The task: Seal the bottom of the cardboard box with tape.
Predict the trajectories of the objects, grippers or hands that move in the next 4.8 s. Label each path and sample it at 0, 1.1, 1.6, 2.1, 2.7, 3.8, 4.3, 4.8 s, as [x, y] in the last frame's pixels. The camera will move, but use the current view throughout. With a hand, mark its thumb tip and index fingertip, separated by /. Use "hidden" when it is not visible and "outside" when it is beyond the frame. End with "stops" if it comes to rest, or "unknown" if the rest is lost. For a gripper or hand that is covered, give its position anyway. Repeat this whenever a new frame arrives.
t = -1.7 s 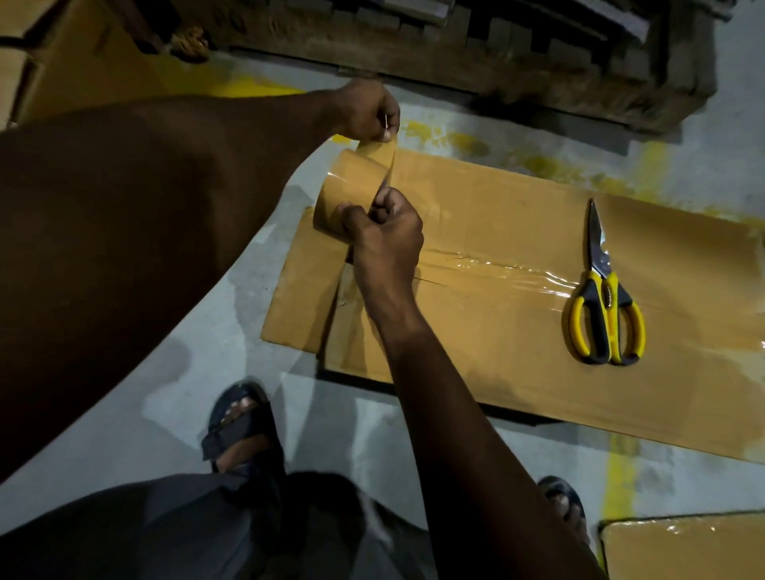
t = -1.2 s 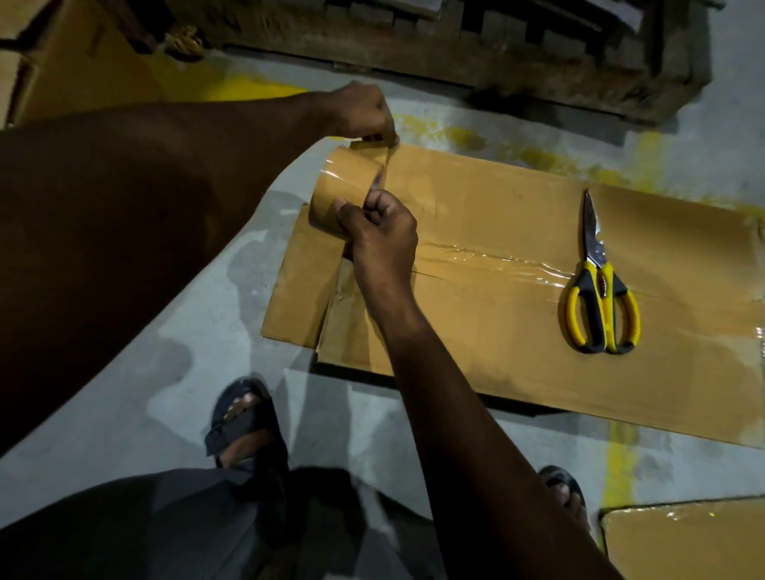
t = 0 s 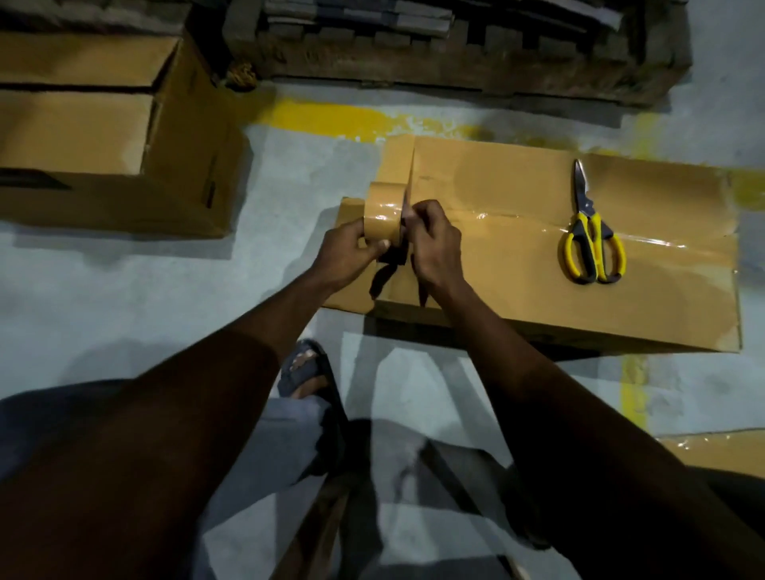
roll of brown packing tape: [385, 214] [363, 330] [365, 331] [365, 333] [368, 335] [360, 364] stops
yellow and black scissors: [589, 225] [589, 225] [589, 225] [589, 225] [589, 225] [589, 225] [473, 266] [458, 285]
left hand: [387, 244]/[387, 234] [372, 326]/[365, 321] [369, 320]/[366, 322] [369, 322]/[369, 326] [369, 324]/[370, 332] [371, 339]/[376, 324] stops
right hand: [407, 219]/[404, 228] [398, 305]/[402, 260] [397, 306]/[405, 259] [397, 256]/[387, 218] [396, 178]/[411, 145] [504, 246]/[523, 218] [501, 318]/[499, 297] [478, 324]/[477, 290]

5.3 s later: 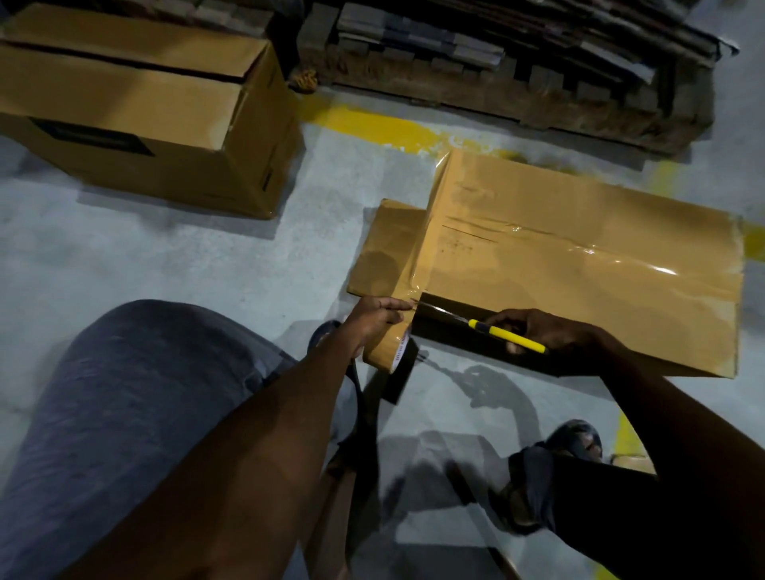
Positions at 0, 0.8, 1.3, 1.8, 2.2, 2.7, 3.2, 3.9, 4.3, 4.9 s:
roll of brown packing tape: [388, 342] [390, 345] [389, 344] [368, 359] [365, 270] [373, 207] [313, 191] [344, 188] [368, 177] [383, 176]
yellow and black scissors: [480, 326] [462, 319] [455, 316] [451, 345] [490, 302] [513, 236] [490, 222] stops
left hand: [400, 318]/[412, 309] [399, 318]/[413, 310] [399, 318]/[412, 309] [393, 338]/[399, 339] [355, 266]/[400, 262] [367, 186]/[413, 176] [304, 181]/[349, 153] [338, 168]/[380, 142] [368, 154]/[400, 125] [390, 154]/[418, 123]
right hand: [495, 334]/[484, 327] [480, 338]/[468, 324] [469, 336]/[464, 327] [459, 364]/[463, 351] [488, 314]/[494, 303] [510, 267]/[528, 256] [403, 283]/[432, 253] [388, 260]/[399, 251] [416, 185]/[424, 175] [448, 162]/[455, 153]

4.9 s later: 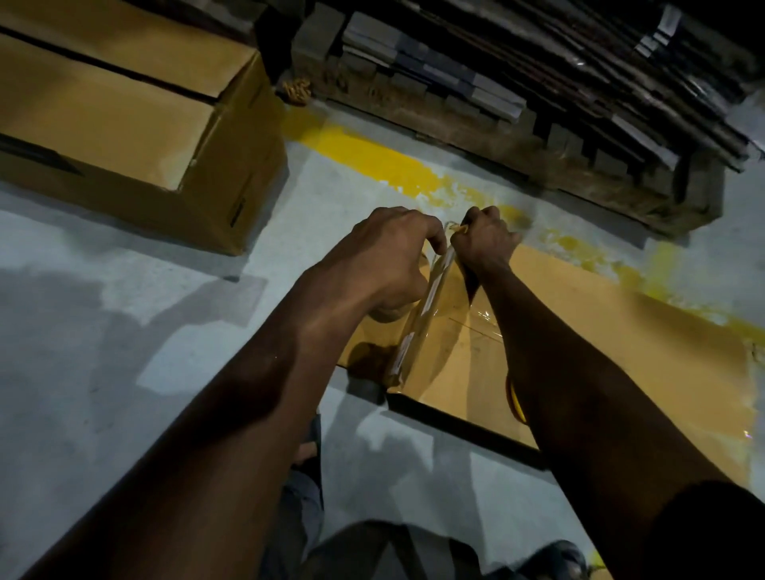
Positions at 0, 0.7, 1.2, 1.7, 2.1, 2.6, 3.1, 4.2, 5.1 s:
roll of brown packing tape: [394, 297] [378, 299] [362, 312] [380, 319] [376, 316] [500, 364] [597, 411] [682, 360] [666, 358]
yellow and black scissors: [515, 397] [515, 397] [515, 397] [515, 397] [515, 397] [628, 389] [570, 398] stops
taped brown cardboard box: [586, 356] [586, 356] [586, 356] [586, 356] [586, 356] [586, 356] [545, 350] [480, 329] [480, 329]
left hand: [408, 274]/[448, 234] [380, 272]/[429, 244] [367, 286]/[421, 249] [381, 293]/[439, 260] [381, 289]/[428, 255] [536, 360]/[572, 314] [633, 400]/[652, 368] [671, 322]/[690, 321] [635, 311]/[655, 312]
right hand: [459, 236]/[467, 225] [425, 276]/[446, 272] [386, 413]/[397, 383] [390, 385]/[399, 354] [429, 353]/[438, 324] [577, 379]/[596, 359] [700, 422]/[732, 417] [685, 370]/[677, 381] [694, 365]/[692, 361]

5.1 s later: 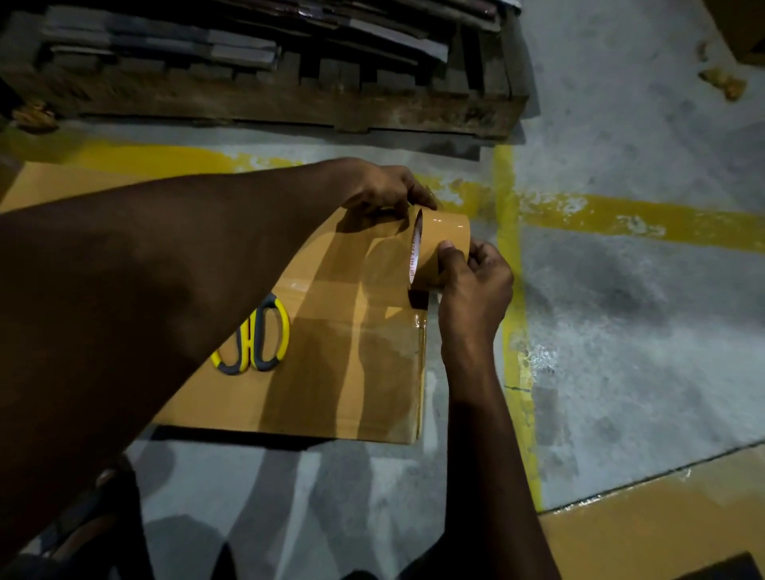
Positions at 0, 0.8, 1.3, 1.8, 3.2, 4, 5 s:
roll of brown packing tape: [440, 249] [427, 332] [425, 472] [411, 514] [407, 493] [407, 493] [408, 546]
yellow and black scissors: [251, 321] [251, 321] [251, 321] [251, 321] [251, 321] [360, 363] [428, 375]
left hand: [405, 210]/[436, 205] [404, 212]/[408, 200] [403, 210]/[406, 199] [403, 207]/[408, 197] [244, 552]/[291, 471] [394, 543]/[382, 488] [416, 522]/[388, 504]
right hand: [446, 242]/[447, 238] [429, 324]/[440, 347] [434, 449]/[436, 497] [426, 484]/[412, 515] [382, 396]/[400, 363] [411, 386]/[415, 353] [449, 386]/[466, 360]

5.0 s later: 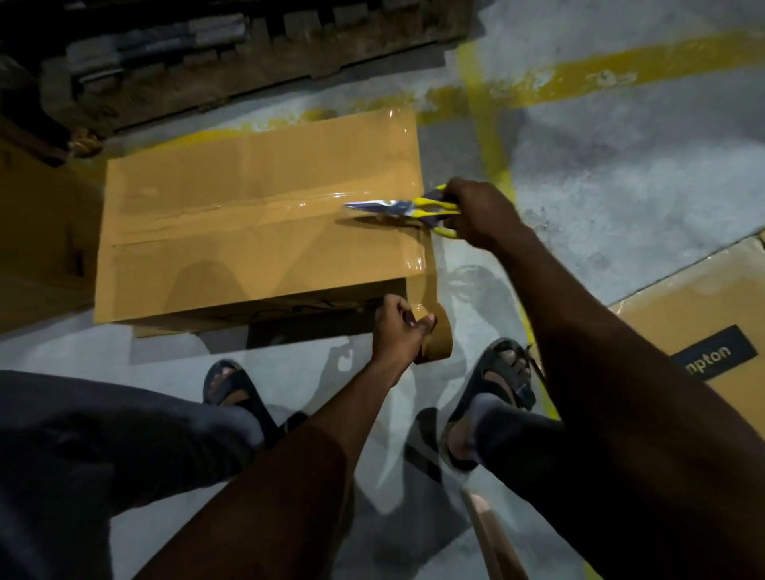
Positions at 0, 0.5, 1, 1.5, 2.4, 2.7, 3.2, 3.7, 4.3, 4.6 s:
roll of brown packing tape: [432, 332] [433, 337] [430, 337] [430, 339] [431, 338] [433, 347] [412, 344] [262, 243] [258, 232] [261, 236]
yellow and black scissors: [414, 209] [462, 251] [512, 294] [490, 297] [479, 296] [477, 296] [501, 277] [344, 213] [345, 224] [345, 224]
left hand: [433, 316]/[412, 309] [429, 313]/[434, 301] [429, 314]/[435, 301] [429, 315]/[435, 304] [430, 313]/[435, 302] [435, 325]/[441, 313] [411, 341]/[434, 315] [266, 218]/[307, 191] [263, 212]/[304, 183] [266, 216]/[307, 184]

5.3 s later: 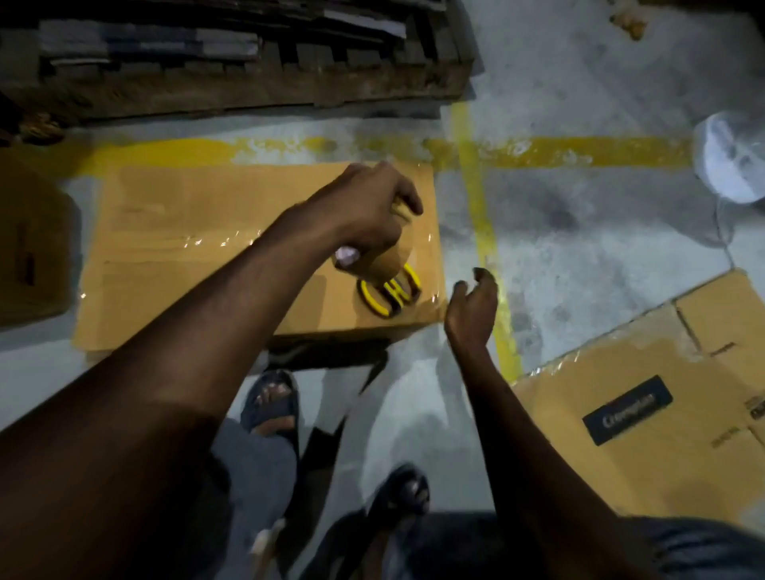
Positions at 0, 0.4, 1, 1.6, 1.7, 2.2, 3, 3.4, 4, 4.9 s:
roll of brown packing tape: [374, 254] [349, 228] [364, 232] [367, 233] [367, 235] [349, 243] [350, 252] [356, 253] [353, 257] [348, 255]
left hand: [379, 221]/[419, 196] [349, 202]/[380, 170] [363, 204]/[393, 173] [367, 209]/[398, 176] [369, 203]/[394, 174] [359, 214]/[396, 189] [364, 235]/[402, 194] [371, 237]/[407, 196] [368, 240]/[404, 198] [363, 239]/[398, 199]
right hand: [455, 276]/[464, 267] [413, 190]/[423, 198] [410, 169]/[434, 167] [412, 171]/[432, 163] [402, 178]/[421, 153] [417, 244]/[431, 221] [441, 321]/[441, 314] [440, 317]/[447, 304] [443, 316]/[439, 292] [436, 323]/[427, 303]

